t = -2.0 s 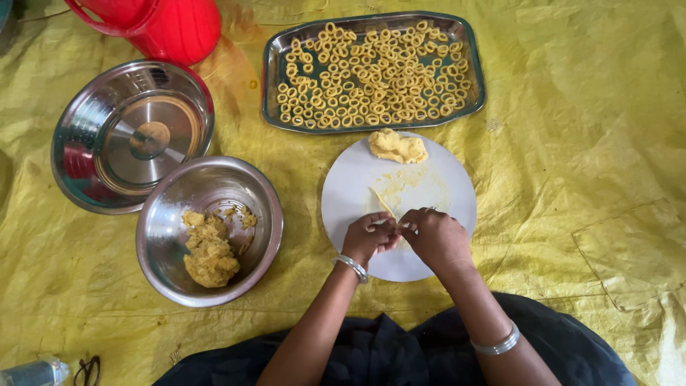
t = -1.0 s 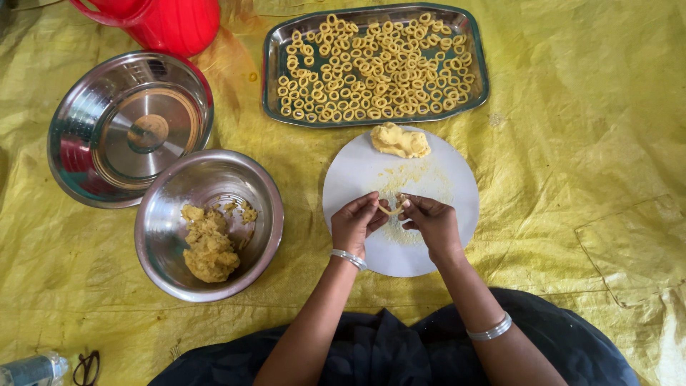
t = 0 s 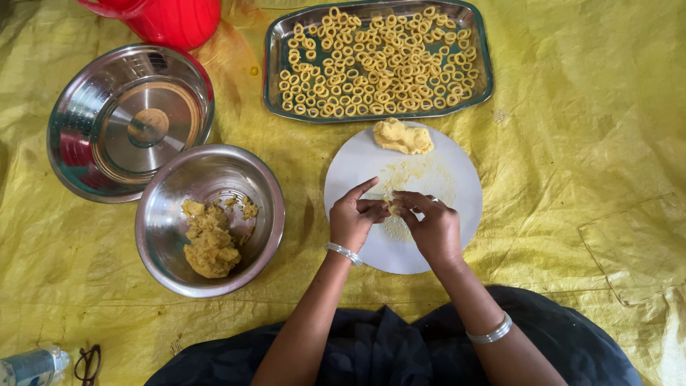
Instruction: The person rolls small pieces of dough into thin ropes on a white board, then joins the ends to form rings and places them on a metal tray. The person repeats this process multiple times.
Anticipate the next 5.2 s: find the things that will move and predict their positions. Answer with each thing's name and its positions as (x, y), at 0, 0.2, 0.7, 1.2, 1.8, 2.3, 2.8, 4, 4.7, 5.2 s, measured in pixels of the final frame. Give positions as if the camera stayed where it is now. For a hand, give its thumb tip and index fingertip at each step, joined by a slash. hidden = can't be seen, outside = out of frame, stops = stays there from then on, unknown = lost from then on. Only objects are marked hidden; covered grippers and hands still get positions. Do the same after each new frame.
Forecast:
thin dough rope: (391, 207) (389, 205) (388, 208) (391, 217) (404, 212) (415, 209) (410, 213) (390, 207) (384, 219) (382, 215)
small dough ring: hidden hidden (395, 218) (396, 225) (396, 225) (393, 223) (394, 173) hidden hidden hidden
left hand: (384, 204)/(377, 179) (385, 210)/(379, 182) (387, 216)/(382, 191) (388, 218)/(384, 191) (388, 213)/(390, 197) (391, 217)/(396, 211) (380, 151)/(401, 157) (378, 213)/(386, 211) (377, 210)/(378, 208) (376, 212)/(380, 205)
right hand: (398, 208)/(399, 193) (396, 207)/(393, 196) (398, 216)/(396, 200) (400, 224)/(391, 211) (416, 211)/(411, 201) (440, 184)/(440, 176) (446, 181)/(447, 173) (400, 208)/(401, 197) (393, 219)/(391, 211) (395, 218)/(390, 211)

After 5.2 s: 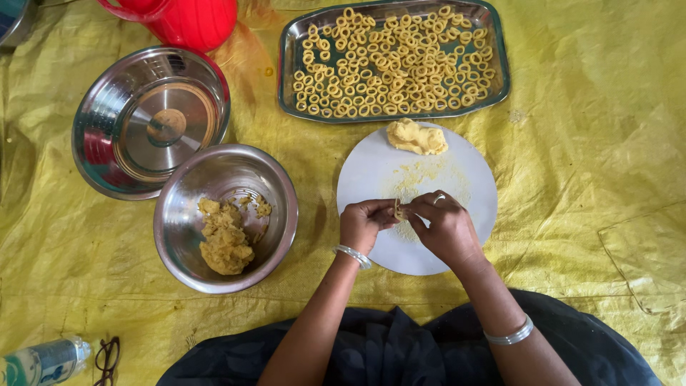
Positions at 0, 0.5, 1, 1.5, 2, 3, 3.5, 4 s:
thin dough rope: (399, 211) (402, 223) (403, 231) (406, 231) (403, 230) (403, 219) (401, 219) (402, 228)
left hand: (392, 209)/(396, 202) (395, 216)/(378, 183) (397, 223)/(393, 195) (406, 228)/(408, 212) (403, 223)/(405, 218) (399, 224)/(399, 197) (400, 223)/(395, 193) (393, 223)/(391, 202)
right hand: (411, 214)/(407, 207) (412, 215)/(404, 199) (418, 216)/(415, 207) (448, 193)/(452, 181) (472, 180)/(471, 172) (410, 222)/(407, 207) (406, 222)/(406, 212) (443, 195)/(442, 177)

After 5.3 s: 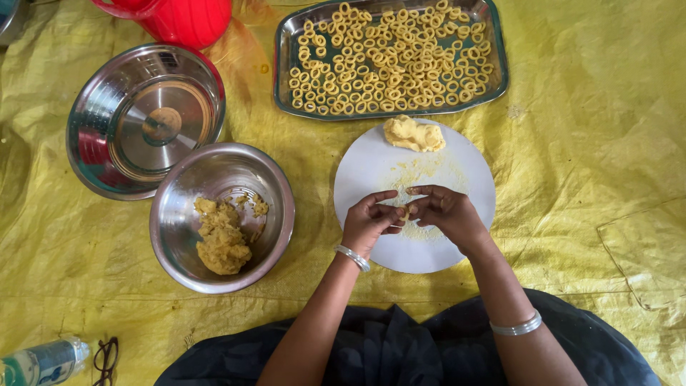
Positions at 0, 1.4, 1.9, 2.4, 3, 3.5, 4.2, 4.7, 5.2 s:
small dough piece: hidden hidden hidden hidden hidden (436, 216) (431, 225) (428, 174) hidden
left hand: (400, 210)/(396, 195) (394, 157)/(395, 150) (407, 154)/(416, 123) (411, 140)/(416, 129) (410, 144)/(409, 124) (379, 178)/(372, 147) (369, 183)/(354, 156) stops
right hand: (416, 212)/(411, 192) (487, 170)/(484, 160) (463, 180)/(466, 167) (414, 155)/(428, 116) (421, 157)/(432, 155) (433, 205)/(444, 200) (391, 233)/(410, 197) (424, 172)/(457, 140) (425, 220)/(442, 186)

